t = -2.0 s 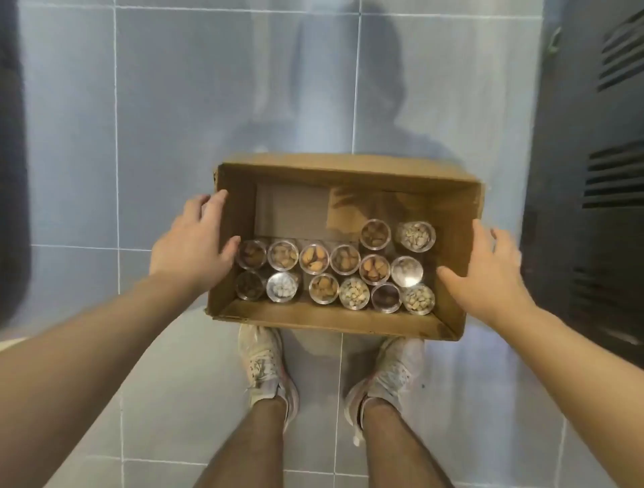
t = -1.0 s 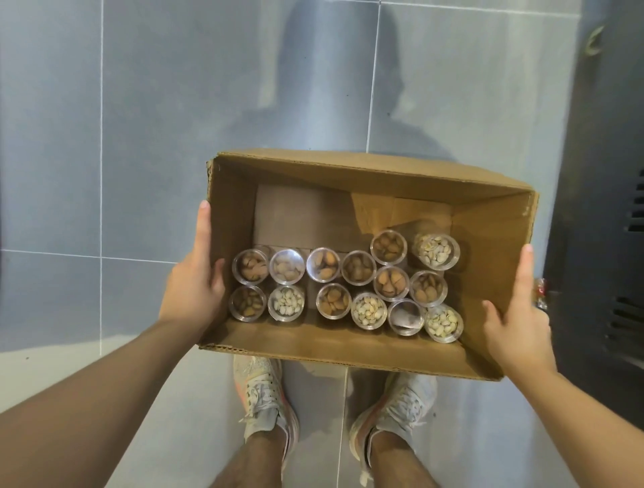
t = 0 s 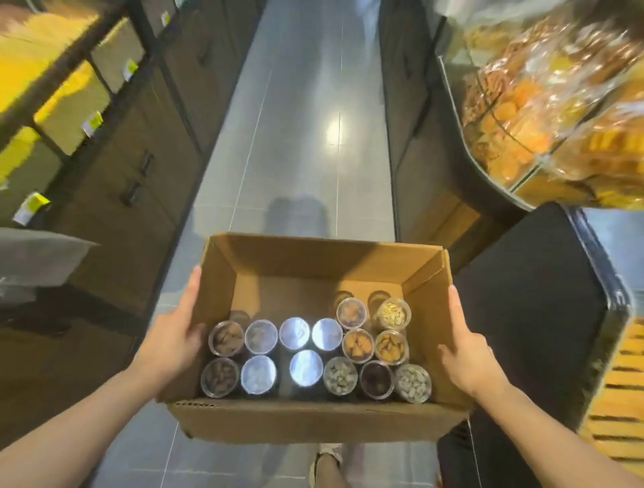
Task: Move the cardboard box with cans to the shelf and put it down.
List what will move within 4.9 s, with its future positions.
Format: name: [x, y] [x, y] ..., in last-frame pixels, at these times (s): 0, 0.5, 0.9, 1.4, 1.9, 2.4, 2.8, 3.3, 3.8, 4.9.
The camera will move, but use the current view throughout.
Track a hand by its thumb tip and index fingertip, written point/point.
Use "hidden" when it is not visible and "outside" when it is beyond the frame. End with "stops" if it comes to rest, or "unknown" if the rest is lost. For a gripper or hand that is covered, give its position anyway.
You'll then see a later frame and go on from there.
cardboard box: [322, 337] [338, 151] [319, 27] outside outside outside outside outside outside [247, 42]
left hand: [202, 325]/[195, 264] [176, 151]/[153, 49] [182, 35]/outside outside outside outside outside outside outside [245, 57]/[230, 51]
right hand: [436, 340]/[457, 284] [471, 156]/[493, 65] [451, 52]/outside outside outside outside outside outside outside [261, 26]/[248, 16]

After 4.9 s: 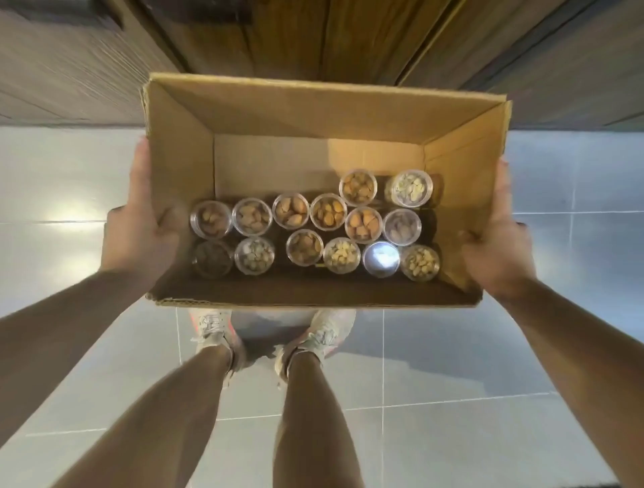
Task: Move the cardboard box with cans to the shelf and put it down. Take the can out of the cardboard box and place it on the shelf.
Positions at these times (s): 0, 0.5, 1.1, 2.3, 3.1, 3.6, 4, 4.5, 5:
cardboard box: [324, 191] [328, 200] [323, 201] [346, 202] stops
clear can of pale seeds: [411, 188] [411, 188] [411, 188] [411, 188] [382, 197] [407, 179] [553, 103] hidden hidden
clear can of almonds: [291, 211] [291, 211] [291, 211] [291, 211] [285, 227] [279, 213] [307, 167] [418, 39] hidden
left hand: [174, 211]/[144, 138] [227, 212]/[211, 166] [233, 213]/[216, 165] [312, 238]/[302, 210] [314, 227]/[311, 205] [323, 218]/[317, 189] [400, 139]/[389, 81] unknown
right hand: [469, 229]/[507, 160] [423, 229]/[452, 182] [407, 228]/[437, 182] [387, 221]/[396, 186] [379, 208]/[385, 180] [390, 194]/[409, 146] [513, 126]/[539, 53] unknown

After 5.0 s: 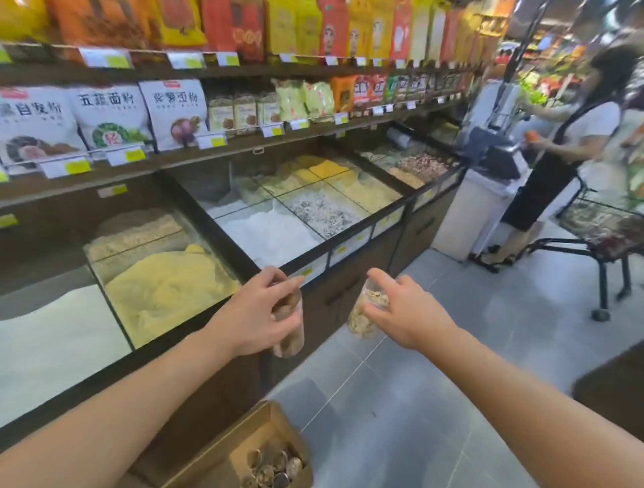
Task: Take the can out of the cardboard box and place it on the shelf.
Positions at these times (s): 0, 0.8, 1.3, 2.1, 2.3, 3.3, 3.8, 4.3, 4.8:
clear can of pale seeds: [369, 307] outside hidden hidden hidden hidden hidden hidden hidden
clear can of almonds: [288, 324] outside hidden hidden hidden hidden hidden hidden hidden
left hand: [299, 311]/[302, 283] outside unknown
right hand: [364, 300]/[367, 273] outside unknown

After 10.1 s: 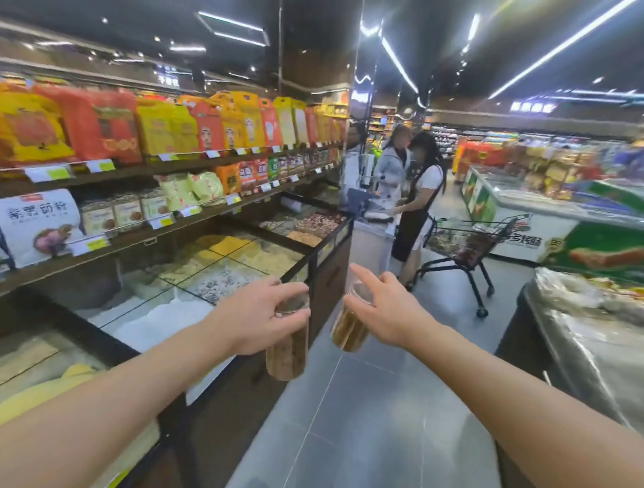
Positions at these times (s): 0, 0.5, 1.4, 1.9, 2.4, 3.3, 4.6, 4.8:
clear can of brown nuts: [352, 318] [643, 377] hidden hidden hidden hidden hidden hidden
clear can of brown nuts: [288, 337] [525, 369] outside hidden hidden hidden hidden hidden
left hand: [310, 308]/[313, 286] [583, 346]/[570, 314] unknown
right hand: [347, 291]/[351, 256] [632, 341]/[628, 308] unknown

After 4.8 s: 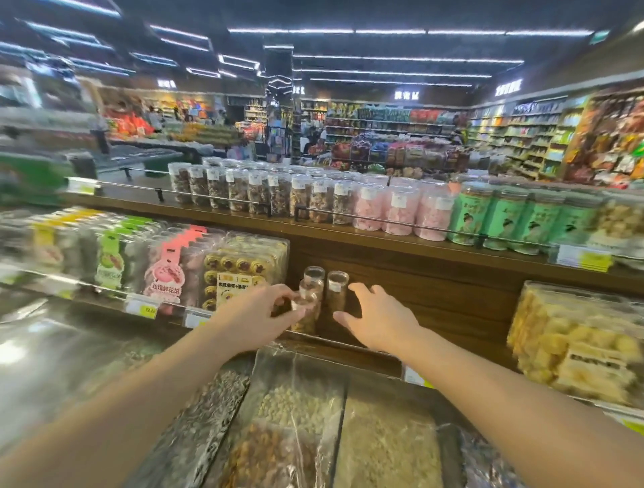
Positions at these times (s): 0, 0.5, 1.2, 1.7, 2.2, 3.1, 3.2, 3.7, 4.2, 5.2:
left hand: [307, 309]/[298, 293] outside unknown
right hand: [333, 310]/[350, 280] outside/[132, 419] unknown

